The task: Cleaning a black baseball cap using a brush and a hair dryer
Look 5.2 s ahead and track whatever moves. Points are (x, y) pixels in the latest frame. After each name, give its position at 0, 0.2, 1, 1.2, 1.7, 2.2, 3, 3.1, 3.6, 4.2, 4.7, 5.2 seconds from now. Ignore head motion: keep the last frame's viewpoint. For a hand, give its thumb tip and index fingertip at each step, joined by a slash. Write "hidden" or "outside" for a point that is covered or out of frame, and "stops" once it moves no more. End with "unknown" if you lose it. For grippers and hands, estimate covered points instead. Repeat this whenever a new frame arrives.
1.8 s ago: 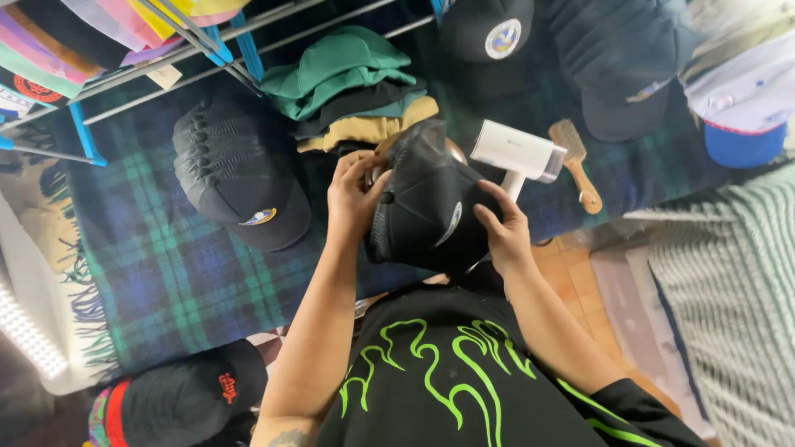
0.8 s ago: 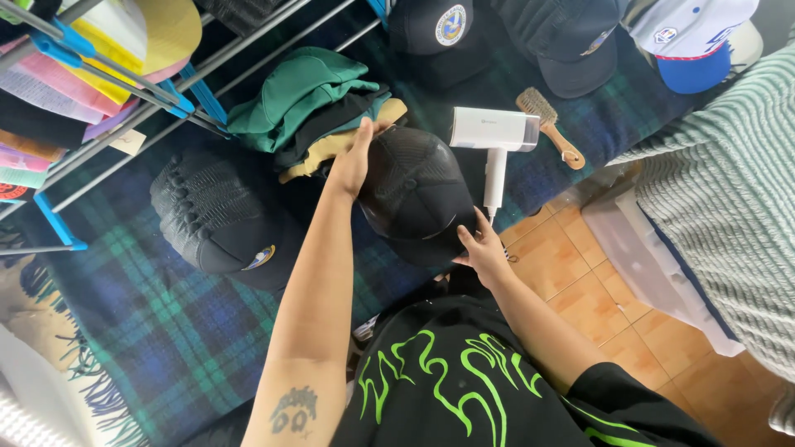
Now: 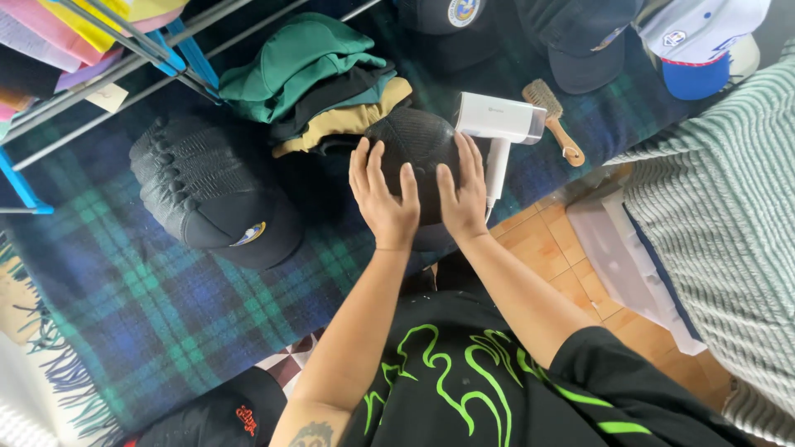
black mesh baseball cap with round logo: (415, 171) (410, 172) (419, 193) (415, 182) (427, 179) (447, 173) (428, 179) (430, 176) (425, 189) (422, 183) (441, 196) (420, 181)
wooden hand brush: (553, 122) (553, 122) (553, 122) (553, 122) (553, 122) (548, 121) (456, 170) (439, 173) (412, 141) (366, 114) (380, 244) (392, 101)
left hand: (406, 164)/(381, 145) (418, 182)/(385, 157) (375, 141)/(377, 122) (381, 216)/(359, 192) (408, 244)/(404, 239) (447, 182)/(416, 170) (431, 196)/(375, 206) (433, 198)/(374, 204) (435, 206)/(376, 209) (412, 234)/(380, 220) (415, 240)/(401, 237) (410, 239)/(396, 236)
right hand: (441, 165)/(457, 133) (452, 170)/(459, 139) (429, 121)/(425, 106) (470, 181)/(468, 159) (467, 211)/(467, 169) (559, 155)/(570, 135) (502, 188)/(477, 153) (482, 178)/(455, 166) (455, 146)/(484, 141) (392, 122)/(390, 116) (367, 235)/(373, 230) (428, 110)/(408, 97)

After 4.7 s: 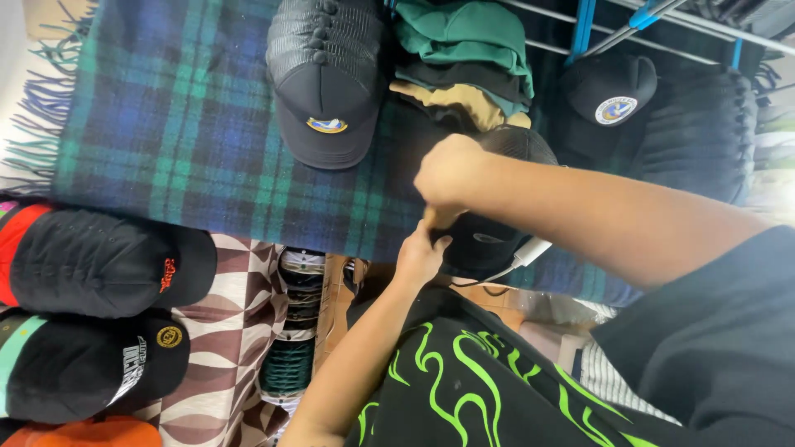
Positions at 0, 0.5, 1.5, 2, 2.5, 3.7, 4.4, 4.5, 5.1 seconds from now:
black mesh baseball cap with round logo: (494, 221) (488, 197) (489, 195) (484, 189) (487, 194) (476, 207) (480, 192) (480, 191) (473, 186)
wooden hand brush: (431, 216) (538, 118) (563, 201) (583, 140) (596, 157) (508, 171) (534, 257) (535, 284) (536, 247)
left hand: (447, 238)/(434, 228) (446, 234)/(432, 223) (474, 238)/(436, 185) (473, 235)/(434, 181) (474, 238)/(434, 188) (467, 241)/(428, 194) (469, 240)/(429, 195) (467, 240)/(428, 195) (428, 218)/(415, 177)
right hand: (433, 200)/(437, 200) (563, 146)/(552, 125) (550, 234)/(562, 206) (578, 171)/(571, 178) (594, 196)/(587, 203) (537, 187)/(523, 189) (535, 285)/(539, 261) (540, 306)/(539, 284) (512, 278)/(535, 255)

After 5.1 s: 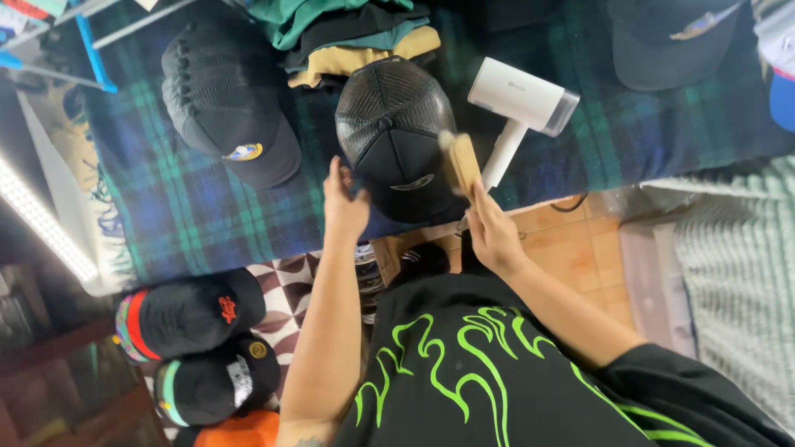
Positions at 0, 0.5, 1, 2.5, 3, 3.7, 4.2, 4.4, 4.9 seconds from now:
black mesh baseball cap with round logo: (397, 139) (409, 147) (412, 151) (414, 154) (409, 146) (405, 149) (393, 151) stops
wooden hand brush: (467, 174) (404, 176) (357, 189) (474, 137) (447, 169) (472, 137) (465, 150) (357, 243) (366, 199)
left hand: (365, 191)/(335, 160) (389, 85)/(415, 71) (413, 110)/(421, 77) (419, 109)/(420, 70) (415, 102)/(414, 68) (356, 84)/(383, 62) (345, 90)/(374, 63) (347, 90)/(378, 65) (358, 98)/(385, 81)
right hand: (468, 214)/(473, 182) (406, 219)/(411, 198) (386, 215)/(352, 189) (468, 168)/(483, 139) (430, 205)/(454, 178) (465, 179)/(471, 151) (455, 194)/(471, 163) (360, 274)/(362, 248) (387, 220)/(360, 201)

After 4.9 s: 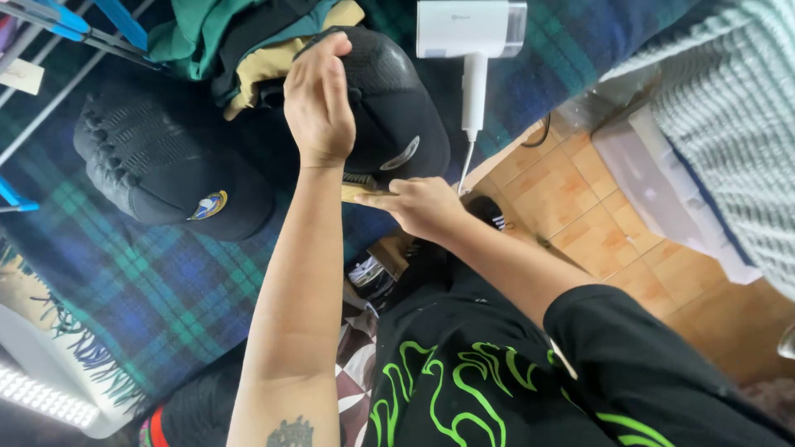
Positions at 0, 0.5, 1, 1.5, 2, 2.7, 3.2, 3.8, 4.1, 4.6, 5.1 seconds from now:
black mesh baseball cap with round logo: (388, 109) (363, 117) (363, 99) (385, 106) (389, 113) (390, 133) (374, 141) (374, 145) (370, 150) (369, 146) (371, 142)
wooden hand brush: (365, 194) (503, 161) (401, 88) (315, 29) (344, 5) (360, 197) (447, 114) (458, 214) (437, 192) (385, 212) (364, 211)
left hand: (327, 63)/(344, 41) (380, 197)/(352, 178) (412, 130)/(377, 98) (321, 96)/(300, 56) (340, 54)/(322, 30) (381, 201)/(354, 201) (467, 145)/(450, 113) (467, 210)/(491, 238) (442, 213)/(441, 181) (426, 202)/(396, 204) (412, 203)/(374, 204)
right hand: (396, 206)/(360, 198) (522, 204)/(523, 157) (416, 127)/(416, 95) (409, 136)/(390, 51) (409, 133)/(398, 43) (326, 124)/(293, 113) (320, 118)/(293, 110) stops

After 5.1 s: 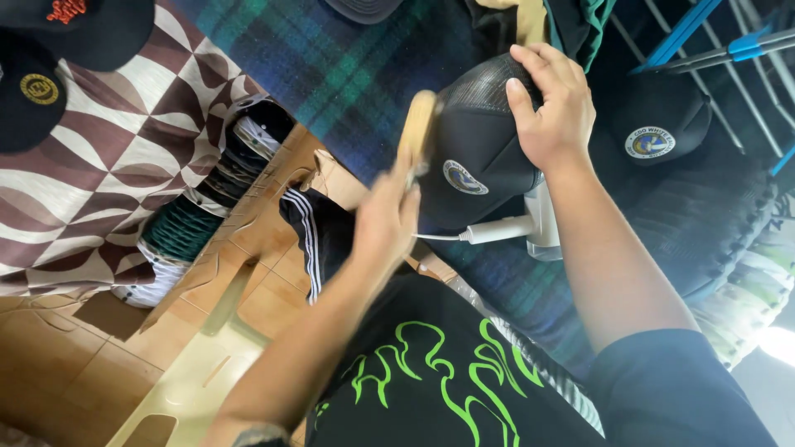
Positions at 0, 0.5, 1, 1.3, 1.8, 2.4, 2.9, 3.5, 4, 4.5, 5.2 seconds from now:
black mesh baseball cap with round logo: (476, 139) (482, 141) (483, 146) (484, 138) (483, 146) (478, 144) (481, 143) (498, 144) (498, 144) (498, 144) (478, 137)
wooden hand brush: (412, 143) (439, 150) (421, 147) (452, 178) (414, 167) (418, 87) (351, 105) (388, 79) stops
white hair dryer: (540, 223) (540, 223) (540, 223) (540, 223) (540, 223) (540, 223) (540, 223) (544, 218) (562, 288) (610, 328) (360, 75)
left hand: (415, 191)/(407, 149) (435, 206)/(425, 164) (428, 193)/(416, 162) (449, 217)/(448, 186) (415, 209)/(409, 173) (406, 131)/(419, 94) (356, 153)/(360, 117) (421, 250)/(431, 230) (510, 331)/(517, 273) (499, 343)/(539, 301) (376, 134)/(365, 138)
right hand: (512, 81)/(515, 51) (515, 83)/(515, 51) (516, 84)/(520, 51) (517, 82)/(520, 54) (517, 85)/(517, 55) (519, 83)/(521, 55) (525, 83)/(529, 55) (528, 233)/(565, 211) (531, 306)/(586, 278) (717, 323)/(623, 211) (527, 84)/(564, 50)

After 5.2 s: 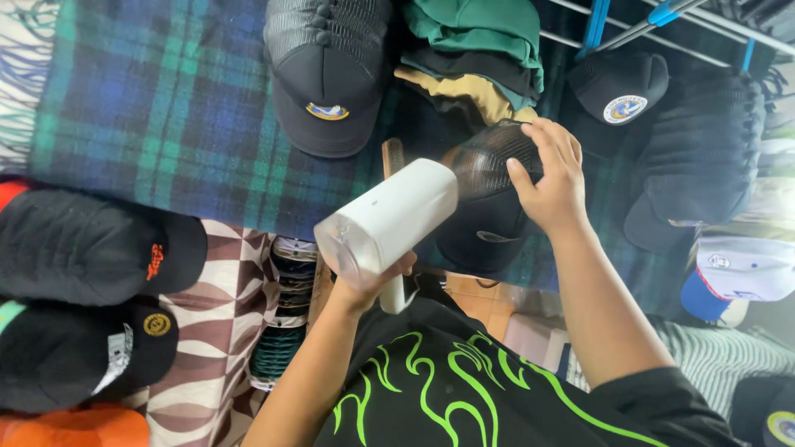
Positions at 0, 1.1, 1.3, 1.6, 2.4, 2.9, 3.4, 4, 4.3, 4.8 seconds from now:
white hair dryer: (388, 221) (410, 175) (400, 160) (437, 149) (466, 111) (533, 62) (526, 64) (396, 176) (411, 146) (402, 231)
left hand: (423, 259)/(414, 261) (418, 208)/(412, 206) (411, 185)/(404, 188) (441, 189)/(431, 179) (469, 166)/(451, 128) (513, 115)/(492, 100) (503, 108)/(471, 105) (395, 197)/(389, 198) (413, 176)/(407, 174) (417, 260)/(411, 252)
right hand: (509, 162)/(524, 129) (520, 149)/(520, 130) (519, 153)/(519, 130) (515, 160)/(514, 123) (545, 160)/(536, 130) (544, 168)/(546, 126) (541, 167)/(540, 127) (538, 152)/(535, 133) stops

